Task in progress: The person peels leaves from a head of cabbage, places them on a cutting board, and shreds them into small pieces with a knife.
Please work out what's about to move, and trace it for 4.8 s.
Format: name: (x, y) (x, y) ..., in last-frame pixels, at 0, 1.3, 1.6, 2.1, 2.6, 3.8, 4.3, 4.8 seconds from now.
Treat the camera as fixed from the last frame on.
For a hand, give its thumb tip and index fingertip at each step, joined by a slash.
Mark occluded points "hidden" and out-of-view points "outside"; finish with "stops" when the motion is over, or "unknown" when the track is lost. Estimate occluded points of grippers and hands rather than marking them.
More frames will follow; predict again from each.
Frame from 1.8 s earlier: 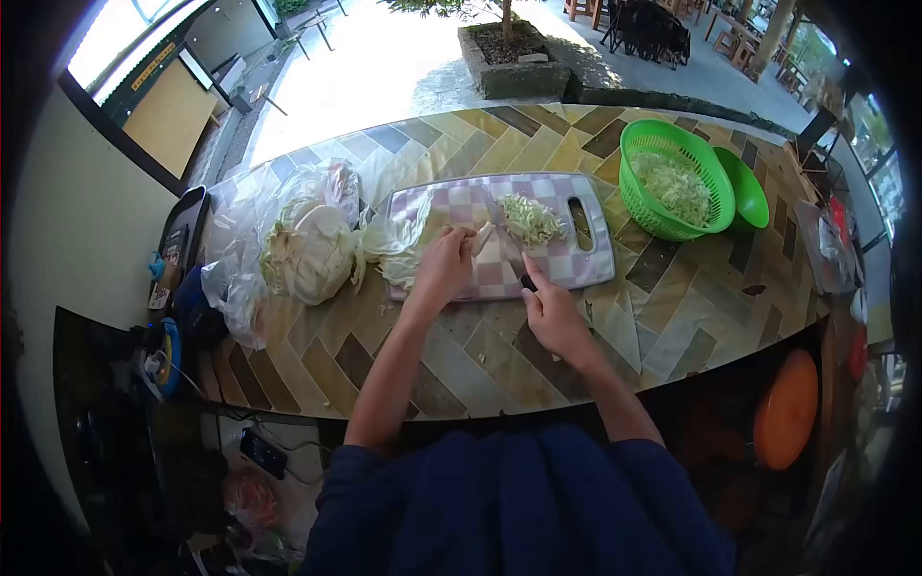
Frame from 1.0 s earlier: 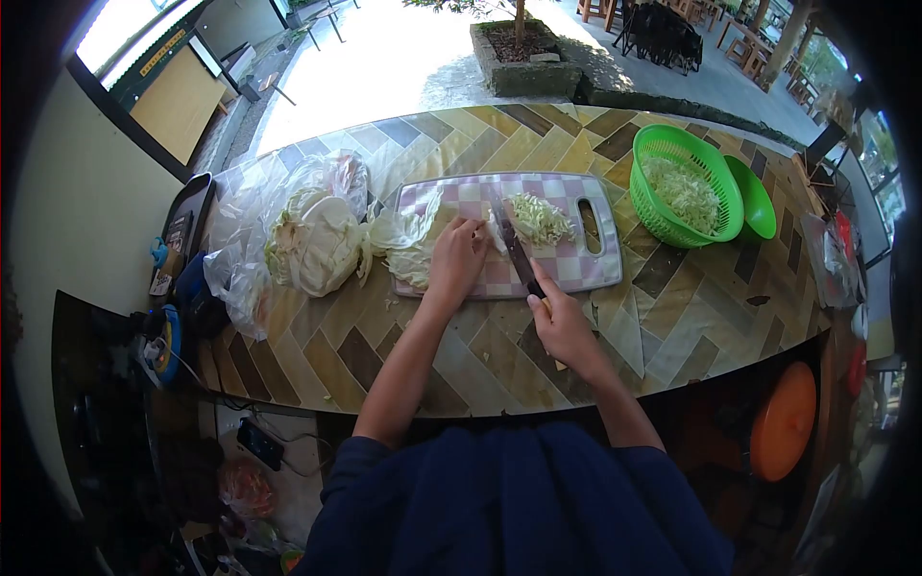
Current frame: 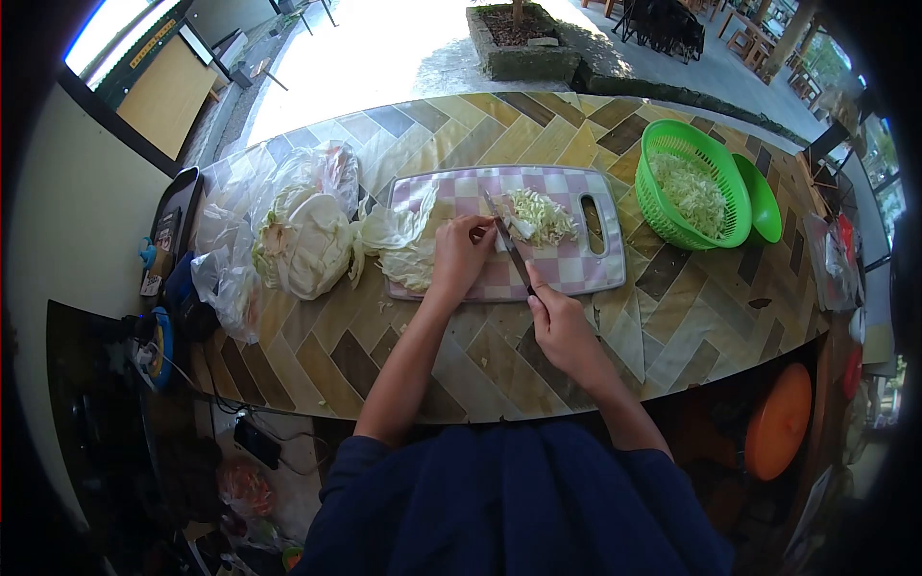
kitchen knife: (521, 269) (500, 259) (493, 261) (493, 261) (493, 261) (556, 265) (577, 263) (560, 255)
thick white cabbage stem piece: (494, 233) (471, 242) (450, 262) (297, 281) (210, 265) hidden hidden hidden
small white cabbage strip: (523, 228) (523, 228) (523, 228) (523, 228) (523, 228) (523, 228) (513, 226) (452, 234)
left hand: (494, 230)/(490, 219) (471, 248)/(464, 225) (438, 267)/(435, 249) (259, 297)/(235, 268) (201, 295)/(192, 282) (500, 237)/(494, 221) (516, 231)/(502, 217) (459, 244)/(447, 233)
right hand: (530, 302)/(530, 261) (510, 310)/(507, 276) (474, 294)/(476, 248) (305, 282)/(294, 271) (216, 261)/(210, 260) (567, 309)/(566, 274) (589, 304)/(587, 272) (576, 300)/(571, 271)

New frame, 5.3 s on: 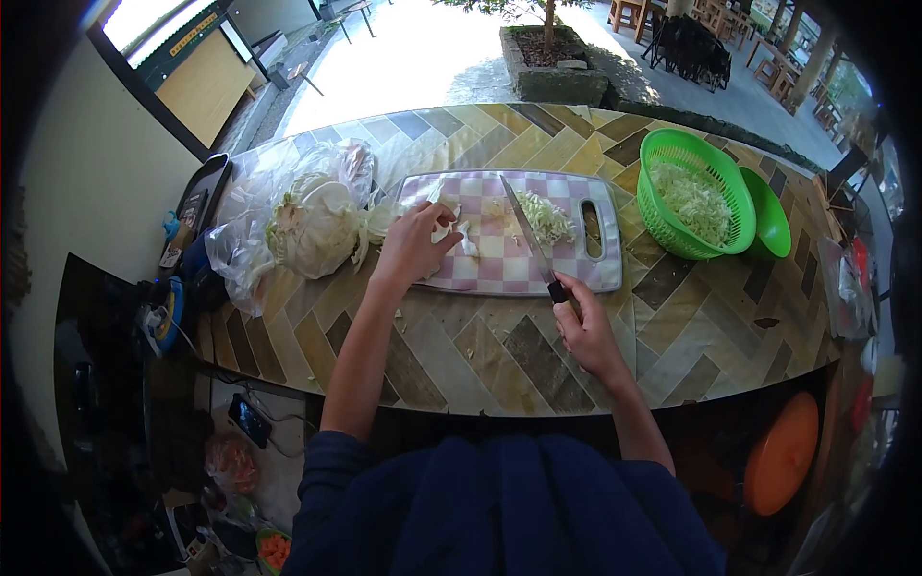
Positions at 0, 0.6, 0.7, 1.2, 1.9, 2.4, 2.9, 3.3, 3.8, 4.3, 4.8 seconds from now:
kitchen knife: (543, 264) (534, 270) (533, 271) (531, 274) (533, 277) (533, 271) (516, 272) (511, 266) stops
small white cabbage strip: (465, 239) (491, 228) stops
left hand: (461, 237)/(447, 219) (481, 237)/(477, 225) (481, 237)/(480, 226) (497, 233)/(485, 223) (494, 233)/(492, 215) (487, 245)/(488, 235) (486, 240)/(490, 232) (486, 238)/(488, 230) (489, 238)/(490, 231) (485, 238)/(489, 231) (493, 238)/(492, 233)
right hand: (556, 308)/(553, 278) (548, 315)/(548, 284) (546, 315)/(546, 283) (542, 317)/(542, 289) (546, 318)/(546, 290) (544, 311)/(544, 275) (528, 322)/(524, 281) (522, 312)/(516, 272) (522, 304)/(519, 264) (516, 303)/(510, 260) (522, 299)/(517, 259)

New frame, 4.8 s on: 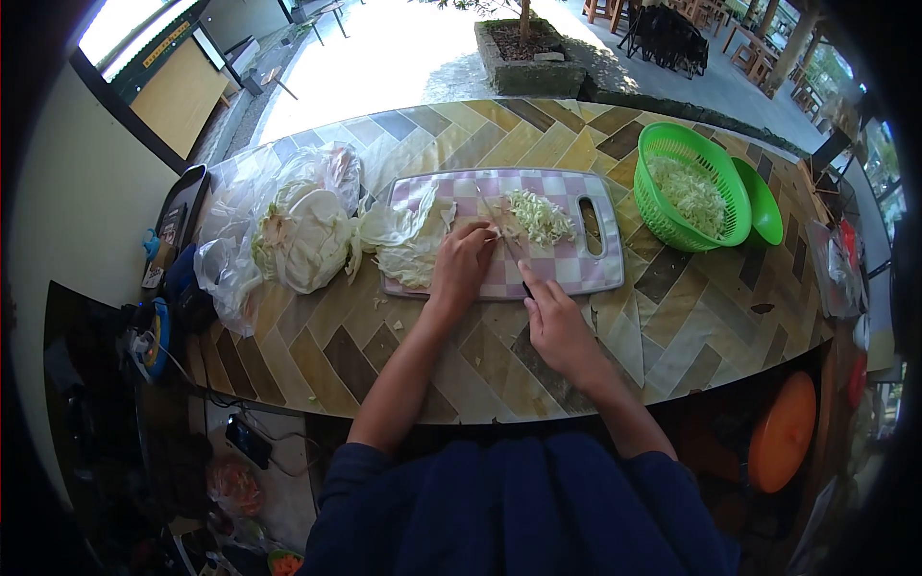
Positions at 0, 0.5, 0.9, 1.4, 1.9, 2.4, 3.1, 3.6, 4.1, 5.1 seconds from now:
kitchen knife: (517, 262) (510, 258) (521, 254) (514, 264) (509, 243) (514, 264) (513, 242) (509, 261) (503, 240) (499, 239)
right hand: (529, 304)/(522, 262) (523, 304)/(514, 261) (529, 294)/(523, 252) (524, 307)/(518, 265) (521, 289)/(517, 248) (526, 309)/(519, 267) (523, 287)/(516, 245) (520, 306)/(514, 263) (515, 284)/(509, 242) (509, 279)/(504, 240)

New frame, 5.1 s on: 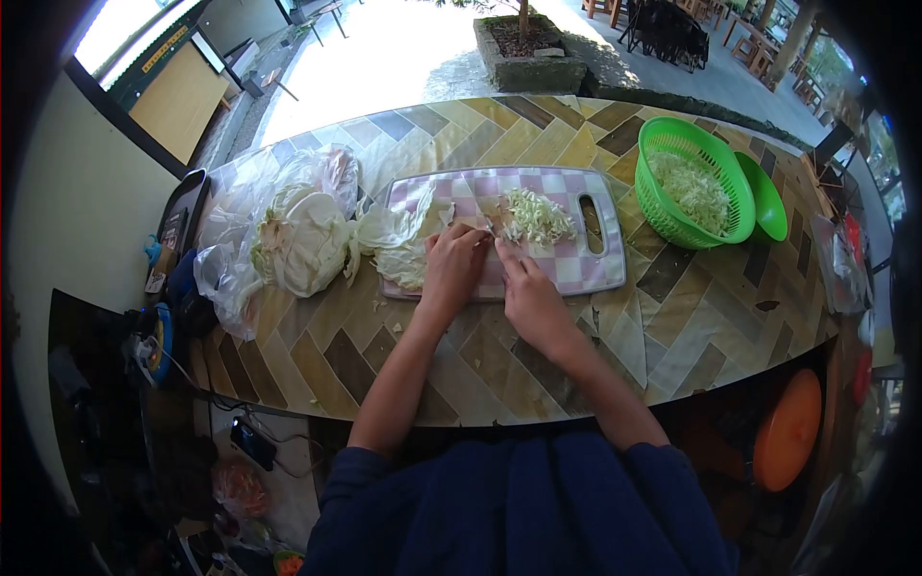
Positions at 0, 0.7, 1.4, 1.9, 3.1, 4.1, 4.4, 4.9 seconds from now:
kitchen knife: (497, 239) (506, 262) (514, 259) (507, 263) (512, 262) (508, 263) (499, 245) (507, 267)
right hand: (508, 280)/(502, 240) (520, 303)/(513, 259) (527, 296)/(521, 255) (518, 309)/(512, 267) (524, 305)/(518, 264) (516, 307)/(512, 264) (512, 287)/(503, 244) (516, 308)/(512, 264)

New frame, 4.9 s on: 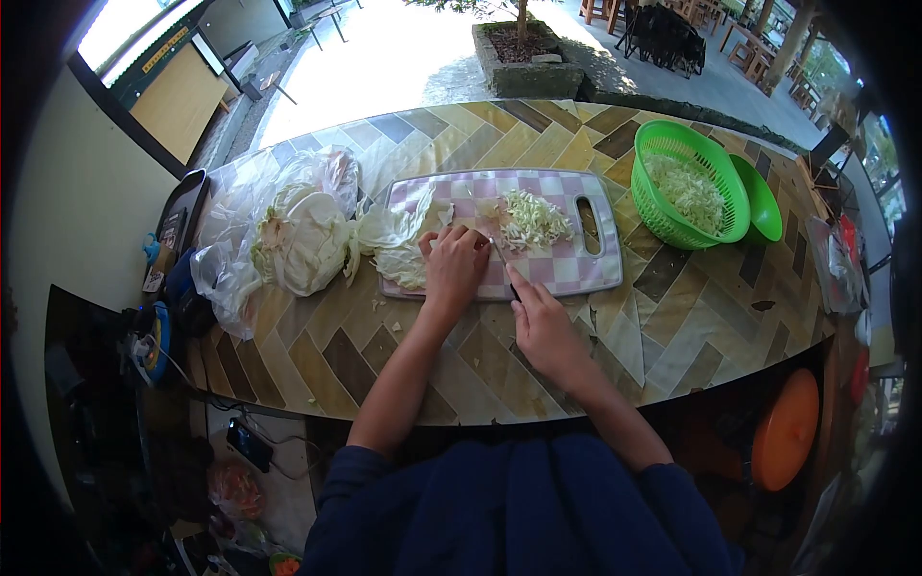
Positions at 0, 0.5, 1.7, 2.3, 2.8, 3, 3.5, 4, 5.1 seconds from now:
kitchen knife: (506, 266) (498, 252) (540, 263) (536, 270) (518, 279) (514, 278) (511, 269) (503, 268) (502, 267)
left hand: (487, 247)/(483, 246) (488, 247)/(482, 244) (454, 224)/(453, 217) (483, 237)/(478, 233) (487, 248)/(485, 241) (485, 250)/(484, 242) (487, 260)/(485, 248) stops
right hand: (515, 307)/(511, 264) (509, 291)/(506, 252) (555, 302)/(549, 265) (550, 309)/(545, 268) (533, 324)/(525, 283) (527, 324)/(521, 284) (524, 306)/(516, 263) (514, 310)/(508, 269) (514, 309)/(507, 268)

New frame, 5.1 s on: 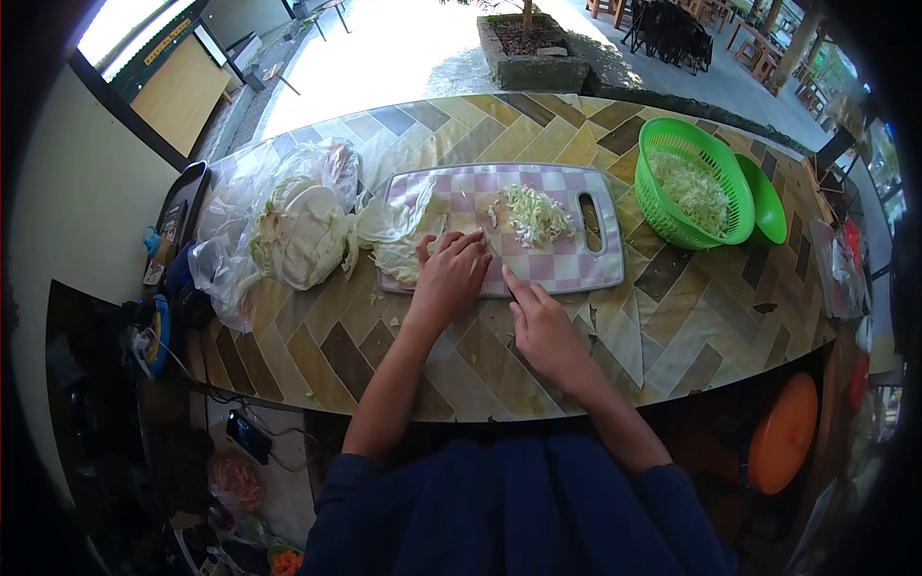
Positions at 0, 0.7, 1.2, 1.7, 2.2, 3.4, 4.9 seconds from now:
kitchen knife: (501, 264) (502, 269) (499, 268) (510, 258) (545, 263) (513, 254) (456, 215)
loose cabbage leaves: (393, 230) (393, 230) (393, 230) (393, 230) (393, 230) (414, 233) (387, 238)
left hand: (486, 258)/(482, 249) (486, 260)/(483, 249) (484, 259)/(481, 250) (489, 255)/(487, 248) (526, 241)/(501, 205) (395, 210)/(398, 197) (356, 198)/(357, 200)
right hand: (513, 307)/(506, 265) (516, 307)/(509, 266) (515, 309)/(505, 267) (523, 301)/(515, 262) (565, 313)/(547, 276) (529, 295)/(527, 259) (415, 246)/(419, 227)

